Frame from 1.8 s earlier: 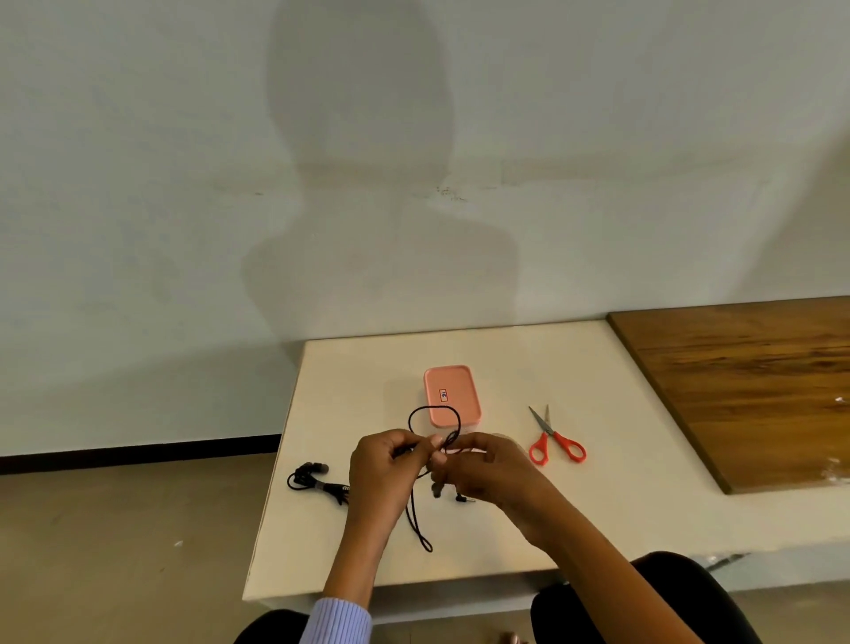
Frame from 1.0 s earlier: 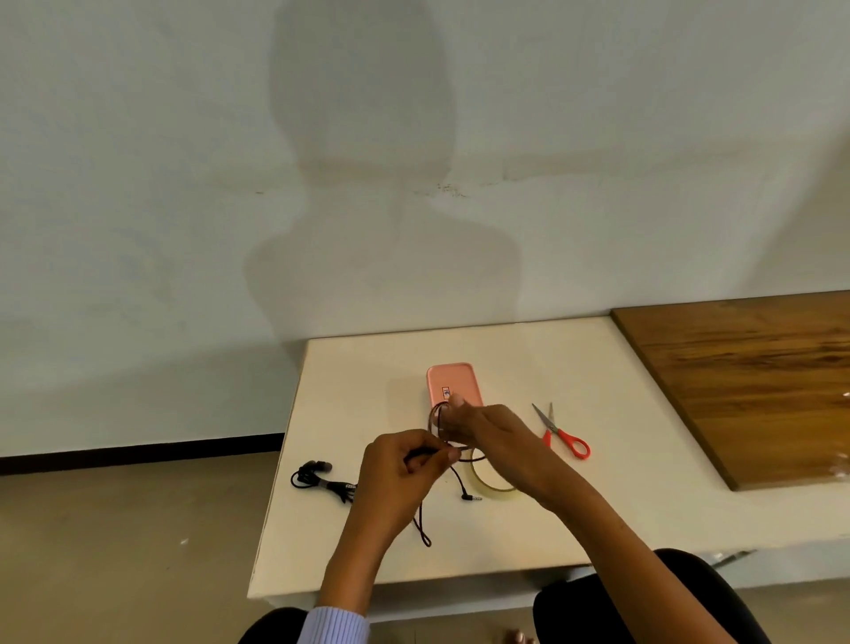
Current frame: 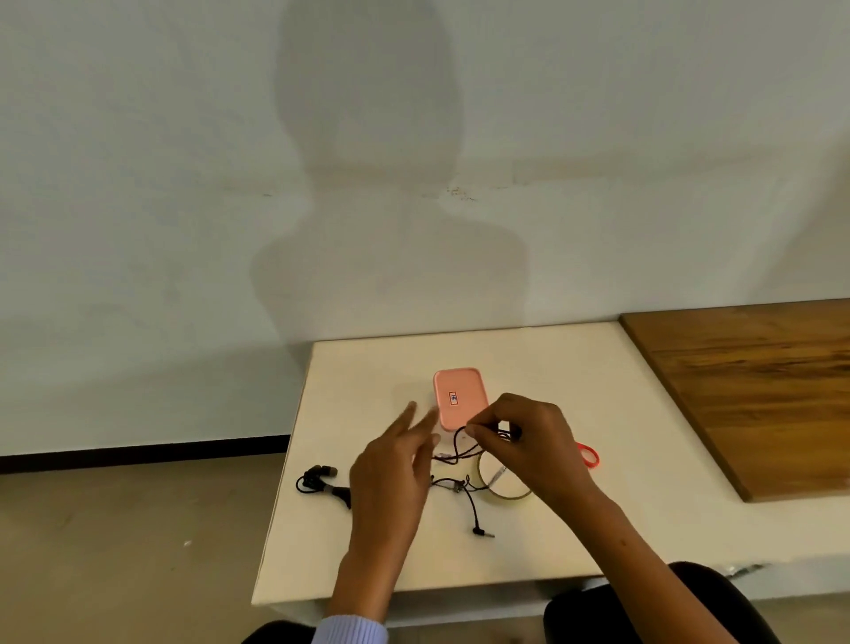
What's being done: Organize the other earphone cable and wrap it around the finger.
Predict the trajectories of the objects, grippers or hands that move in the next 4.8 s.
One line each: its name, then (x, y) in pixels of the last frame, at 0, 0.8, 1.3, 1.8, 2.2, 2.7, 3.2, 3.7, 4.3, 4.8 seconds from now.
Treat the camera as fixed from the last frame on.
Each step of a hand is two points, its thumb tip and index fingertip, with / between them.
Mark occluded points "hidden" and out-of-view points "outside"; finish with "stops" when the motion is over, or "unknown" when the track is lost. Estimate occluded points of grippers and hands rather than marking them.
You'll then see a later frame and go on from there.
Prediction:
black wired earphones: (453, 457) (430, 415) (453, 421) (472, 429) (458, 444) (459, 431) (468, 434) (463, 402) (464, 366) (436, 387)
left hand: (439, 434)/(441, 402) (370, 429)/(369, 393) (429, 423)/(438, 411) (463, 453)/(466, 392) (475, 457)/(473, 444) (452, 452)/(435, 378) (464, 435)/(468, 426) (449, 387)/(450, 388) (452, 352)/(449, 359) (402, 369)/(406, 382)
right hand: (470, 432)/(470, 432) (502, 411)/(501, 409) (474, 427)/(472, 425) (485, 436)/(484, 434) (464, 446)/(462, 443) (486, 438)/(483, 432) (486, 438)/(485, 430) (481, 414)/(485, 407) (501, 358)/(495, 367) (520, 398)/(505, 417)

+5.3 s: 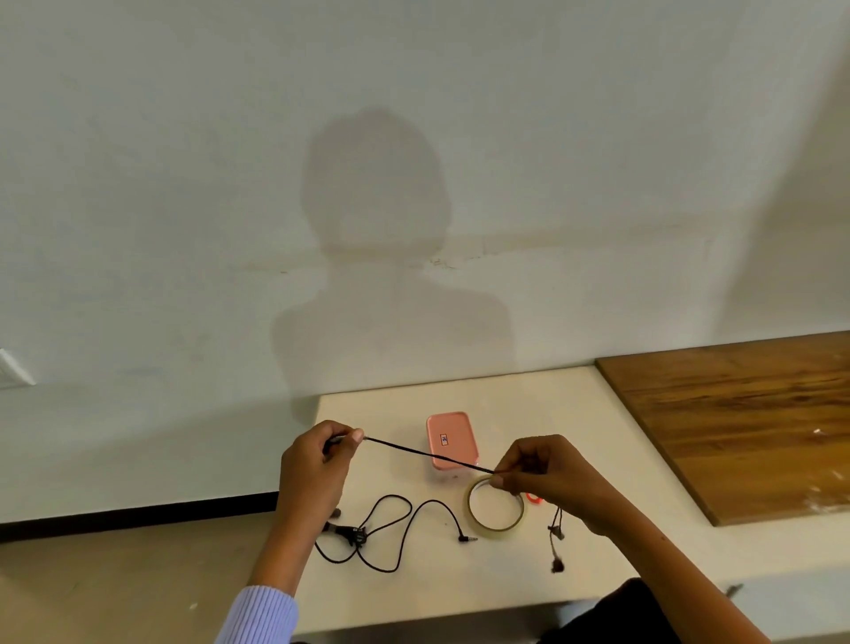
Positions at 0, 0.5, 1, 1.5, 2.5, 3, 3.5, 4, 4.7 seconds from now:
black wired earphones: (392, 446) (391, 456) (395, 465) (469, 488) (429, 531) (451, 548) (430, 487) (440, 510) (438, 527)
left hand: (357, 427)/(360, 437) (358, 442)/(365, 450) (352, 452)/(361, 460) (462, 482)/(468, 457) (397, 486)/(409, 479) (443, 496)/(455, 485) (419, 442)/(419, 445) (416, 469)/(417, 461) (429, 471)/(450, 489)
right hand: (491, 479)/(495, 479) (499, 482)/(511, 490) (512, 480)/(505, 490) (479, 483)/(477, 498) (492, 482)/(489, 487) (472, 494)/(470, 495) (470, 476)/(467, 474) (433, 477)/(423, 464) (439, 468)/(429, 467)

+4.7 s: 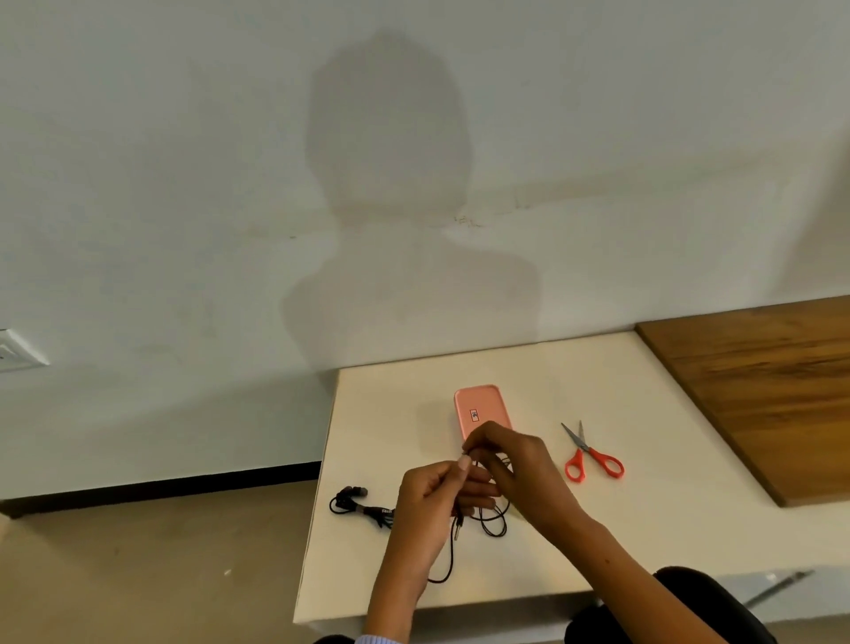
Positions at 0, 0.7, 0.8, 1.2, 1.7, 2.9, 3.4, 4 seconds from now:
black wired earphones: (478, 515) (451, 494) (456, 497) (458, 519) (467, 489) (456, 487) (438, 469) (435, 486)
left hand: (466, 455)/(491, 475) (444, 452)/(420, 407) (442, 449)/(412, 402) (423, 442)/(392, 401) (454, 486)/(432, 433) (461, 516)/(487, 466) (448, 457)/(459, 413) (448, 490)/(430, 444)
right hand: (475, 450)/(464, 449) (445, 462)/(441, 457) (455, 454)/(449, 453) (428, 474)/(413, 471) (456, 456)/(440, 446) (474, 447)/(455, 438) (459, 464)/(453, 476) (453, 476)/(441, 472)

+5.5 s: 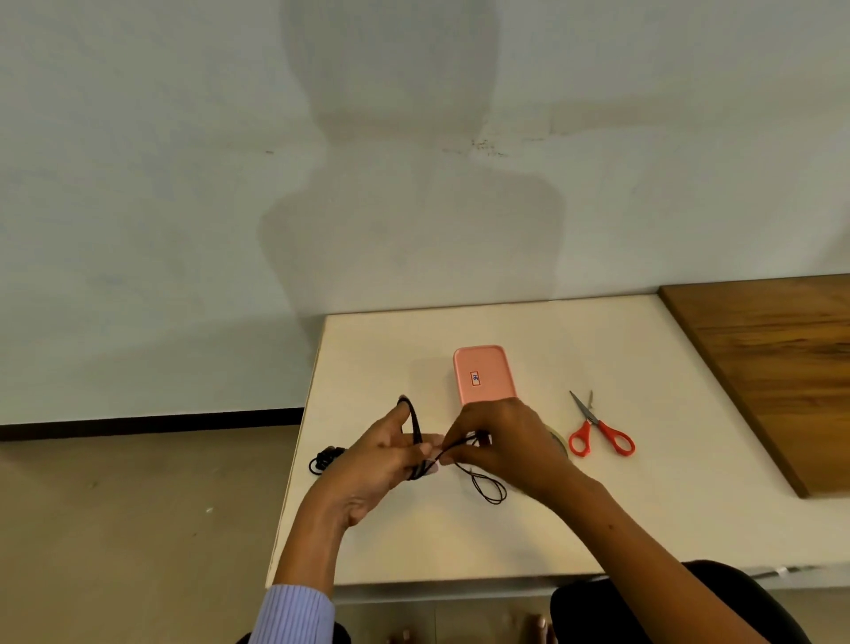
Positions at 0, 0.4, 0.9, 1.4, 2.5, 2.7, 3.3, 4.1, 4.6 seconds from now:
black wired earphones: (421, 451) (448, 472) (441, 433) (421, 435) (443, 446) (435, 415) (436, 468) (449, 422) (456, 409)
left hand: (432, 443)/(406, 394) (463, 495)/(482, 435) (455, 429)/(464, 384) (438, 434)/(410, 387) (454, 457)/(487, 398) (442, 408)/(454, 367) (446, 487)/(444, 424) (456, 417)/(472, 379) (445, 424)/(461, 404)
right hand: (437, 454)/(436, 444) (460, 417)/(451, 412) (466, 432)/(444, 424) (436, 466)/(427, 458) (460, 400)/(449, 407) (451, 428)/(433, 438) (451, 446)/(444, 438) (467, 422)/(442, 406) (479, 404)/(481, 396)

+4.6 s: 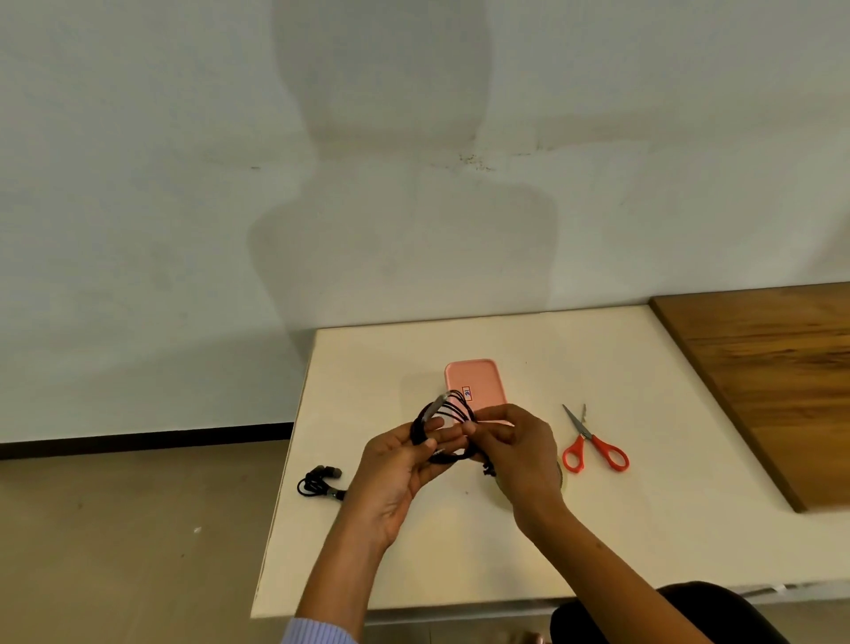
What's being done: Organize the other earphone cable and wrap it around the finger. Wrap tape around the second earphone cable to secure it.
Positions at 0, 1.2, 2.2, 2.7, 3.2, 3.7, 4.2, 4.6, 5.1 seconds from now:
black wired earphones: (446, 428) (429, 438) (393, 443) (402, 445) (430, 471) (434, 475) (407, 465) (408, 450) (418, 452)
roll of clear tape: (531, 470) (531, 470) (531, 470) (531, 470) (526, 475) (483, 496) (458, 476) (458, 457) (468, 465)
left hand: (435, 444)/(451, 423) (431, 436)/(457, 437) (396, 441)/(415, 433) (401, 444)/(415, 442) (428, 461)/(444, 470) (437, 464)/(453, 472) (408, 454)/(423, 458) (412, 442)/(426, 446) (417, 442)/(437, 446)
right hand: (469, 422)/(472, 413) (430, 452)/(419, 438) (403, 444)/(389, 437) (408, 456)/(393, 439) (491, 499)/(501, 478) (464, 498)/(460, 486) (480, 508)/(467, 484) (486, 488)/(489, 457) (456, 505)/(463, 475)

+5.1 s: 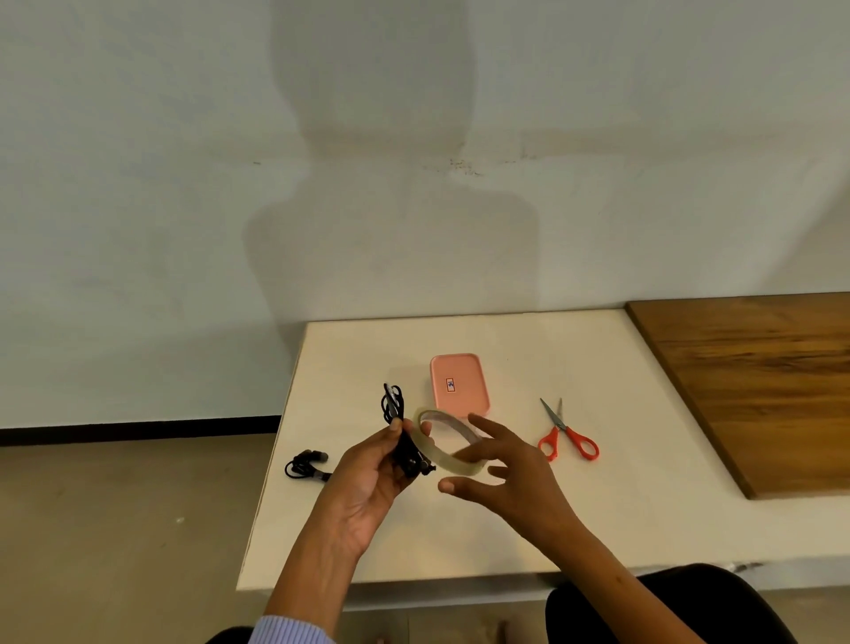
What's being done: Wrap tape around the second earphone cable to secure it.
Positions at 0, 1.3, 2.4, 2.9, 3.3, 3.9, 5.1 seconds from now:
black wired earphones: (402, 433) (425, 437) (411, 427) (433, 440) (410, 425) (396, 425) (388, 455)
roll of clear tape: (448, 442) (458, 452) (445, 450) (461, 459) (443, 447) (436, 444) (453, 453)
left hand: (402, 424)/(420, 427) (425, 424)/(446, 433) (413, 416)/(431, 424) (434, 425)/(454, 438) (413, 413)/(429, 421) (400, 413)/(409, 409) (391, 438)/(407, 456)
right hand: (436, 481)/(444, 455) (466, 435)/(446, 459) (445, 444)/(429, 447) (447, 449)/(448, 465) (456, 462)/(433, 450) (456, 451)/(436, 447) (470, 434)/(456, 443)

